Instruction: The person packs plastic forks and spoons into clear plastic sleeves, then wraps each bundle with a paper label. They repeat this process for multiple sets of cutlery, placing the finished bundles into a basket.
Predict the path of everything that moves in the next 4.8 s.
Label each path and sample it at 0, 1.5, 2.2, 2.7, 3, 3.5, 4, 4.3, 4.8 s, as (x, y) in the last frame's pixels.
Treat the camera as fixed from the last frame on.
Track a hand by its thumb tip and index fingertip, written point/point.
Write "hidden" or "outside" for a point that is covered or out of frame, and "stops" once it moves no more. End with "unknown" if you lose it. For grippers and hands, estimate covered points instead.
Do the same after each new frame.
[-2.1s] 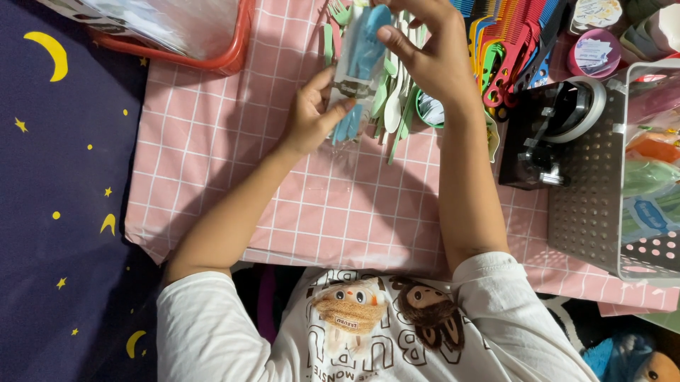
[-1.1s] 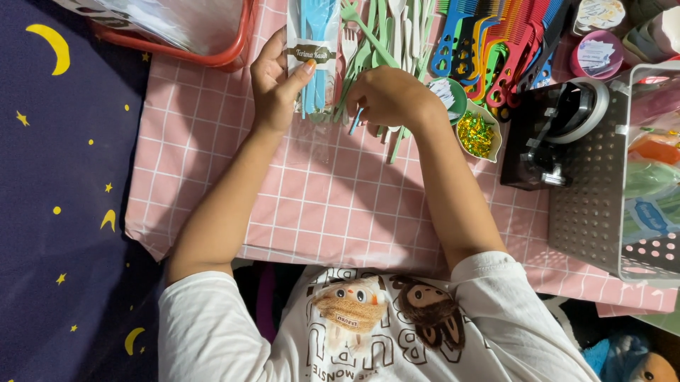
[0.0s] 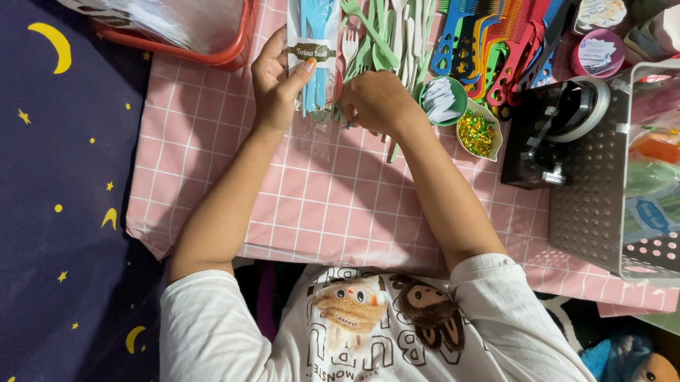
clear sleeve of blue cutlery with floral card and label: (312, 39) (323, 40) (349, 50) (374, 61) (390, 73) (393, 74) (387, 75) (385, 72) (375, 68)
thin blue plastic chopstick: (353, 117) (405, 70) outside outside outside (432, 5) (416, 11) (411, 13) (397, 16)
left hand: (312, 63)/(304, 27) (325, 66)/(318, 29) (342, 83)/(335, 49) (364, 104)/(359, 67) (371, 120)/(375, 78) (370, 120)/(376, 80) (371, 120)/(375, 78) (370, 118)/(371, 75) (367, 112)/(364, 73)
right hand: (363, 110)/(352, 123) (397, 83)/(399, 72) outside outside outside (421, 4)/outside (391, 27)/outside (392, 15)/outside (382, 28)/outside

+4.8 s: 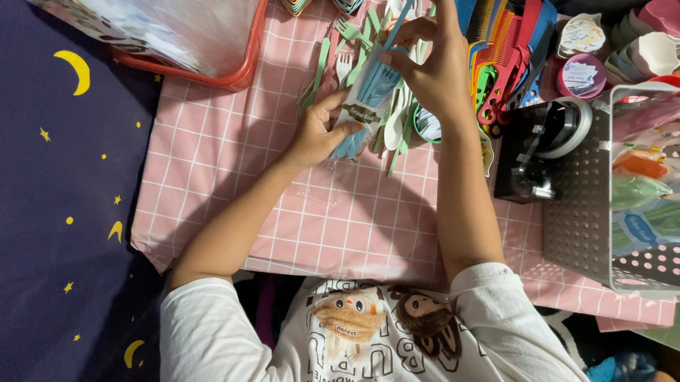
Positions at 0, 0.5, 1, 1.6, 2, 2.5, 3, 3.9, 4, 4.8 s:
clear sleeve of blue cutlery with floral card and label: (372, 87) (372, 89) (370, 88) (366, 80) (351, 61) (443, 59) (476, 69) (458, 109) stops
thin blue plastic chopstick: (391, 40) (377, 58) (361, 84) hidden hidden hidden hidden hidden hidden hidden
left hand: (364, 127)/(362, 92) (360, 130)/(362, 91) (362, 127)/(361, 89) (359, 119)/(350, 79) (351, 103)/(339, 68) (430, 102)/(432, 70) (472, 75)/(470, 63) (460, 62)/(464, 48) (458, 61)/(463, 52) (463, 66)/(466, 61)
right hand: (378, 51)/outside (380, 48)/(394, 10) (373, 49)/(375, 37) (391, 35)/(390, 25) (459, 13)/(454, 6) (472, 42)/outside (492, 46)/outside (498, 50)/(506, 36) (500, 50)/(505, 39) (501, 53)/(504, 52)

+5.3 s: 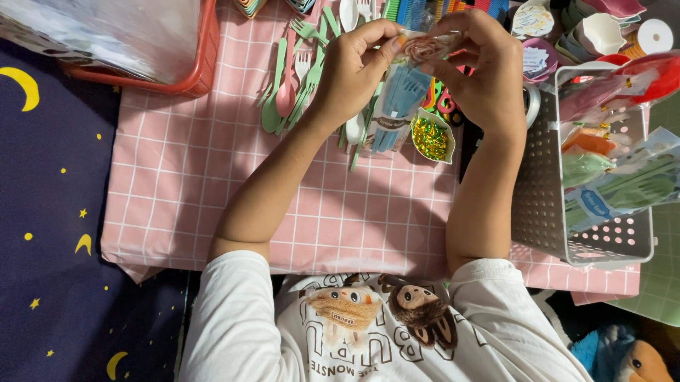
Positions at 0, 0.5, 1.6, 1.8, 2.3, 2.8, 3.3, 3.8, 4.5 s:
clear sleeve of blue cutlery with floral card and label: (404, 93) (399, 97) (383, 70) (403, 74) (419, 87) (423, 87) (421, 95) (430, 97) (438, 115)
left hand: (401, 41)/(409, 37) (403, 36)/(411, 27) (378, 121)/(364, 77) (378, 124)/(387, 94) (380, 136)/(396, 106) (380, 133)/(397, 105) (380, 136)/(397, 107) (385, 142)/(405, 118) (397, 166)/(403, 113)
right hand: (423, 64)/(437, 34) (433, 44)/(437, 49) (403, 84)/(417, 44) (403, 102)/(410, 73) (409, 113)/(433, 73) (427, 103)/(454, 61) (438, 99)/(442, 73) (455, 91)/(482, 62) (521, 91)/(502, 100)

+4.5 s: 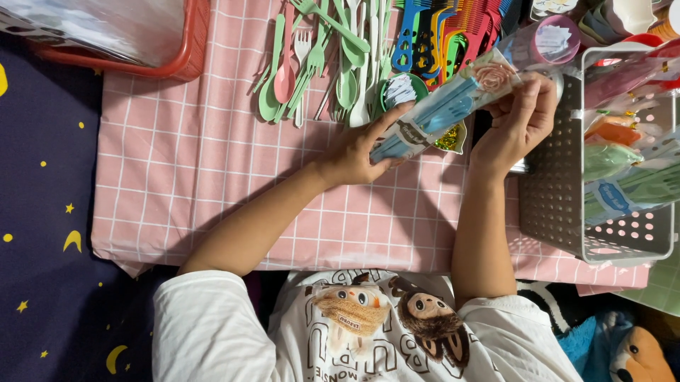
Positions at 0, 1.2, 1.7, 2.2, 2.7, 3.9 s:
clear sleeve of blue cutlery with floral card and label: (444, 110) (376, 159) (374, 163) (379, 164) (380, 161) (377, 165)
left hand: (399, 162)/(406, 109) (371, 104)/(368, 108) (364, 98)/(362, 97) (374, 103)/(374, 100) (359, 95)/(377, 83) (363, 105)/(375, 103)
right hand: (536, 86)/(515, 95) (413, 100)/(398, 110) (411, 101)/(431, 93) (402, 113)/(404, 105) (411, 107)/(413, 100) (415, 108)/(403, 104)

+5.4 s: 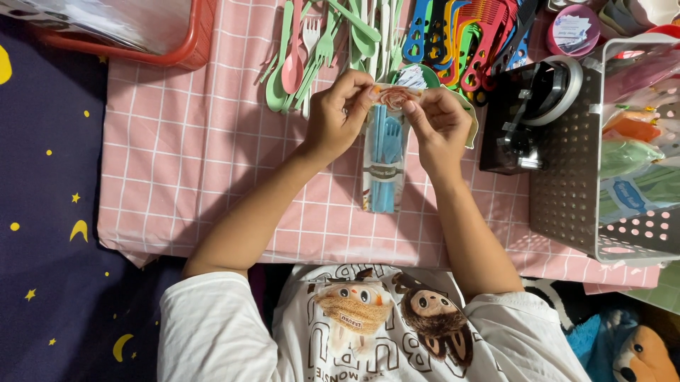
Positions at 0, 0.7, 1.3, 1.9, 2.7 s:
clear sleeve of blue cutlery with floral card and label: (387, 149) (390, 146) (386, 136) (398, 133) (399, 133)
left hand: (372, 90)/(373, 92) (375, 107)/(392, 93) (371, 87)/(369, 98) (388, 87)/(413, 75) (388, 87)/(414, 74)
right hand: (406, 101)/(413, 102) (388, 123)/(387, 88) (362, 131)/(372, 116) (564, 79)/(540, 74) (565, 80)/(552, 80)

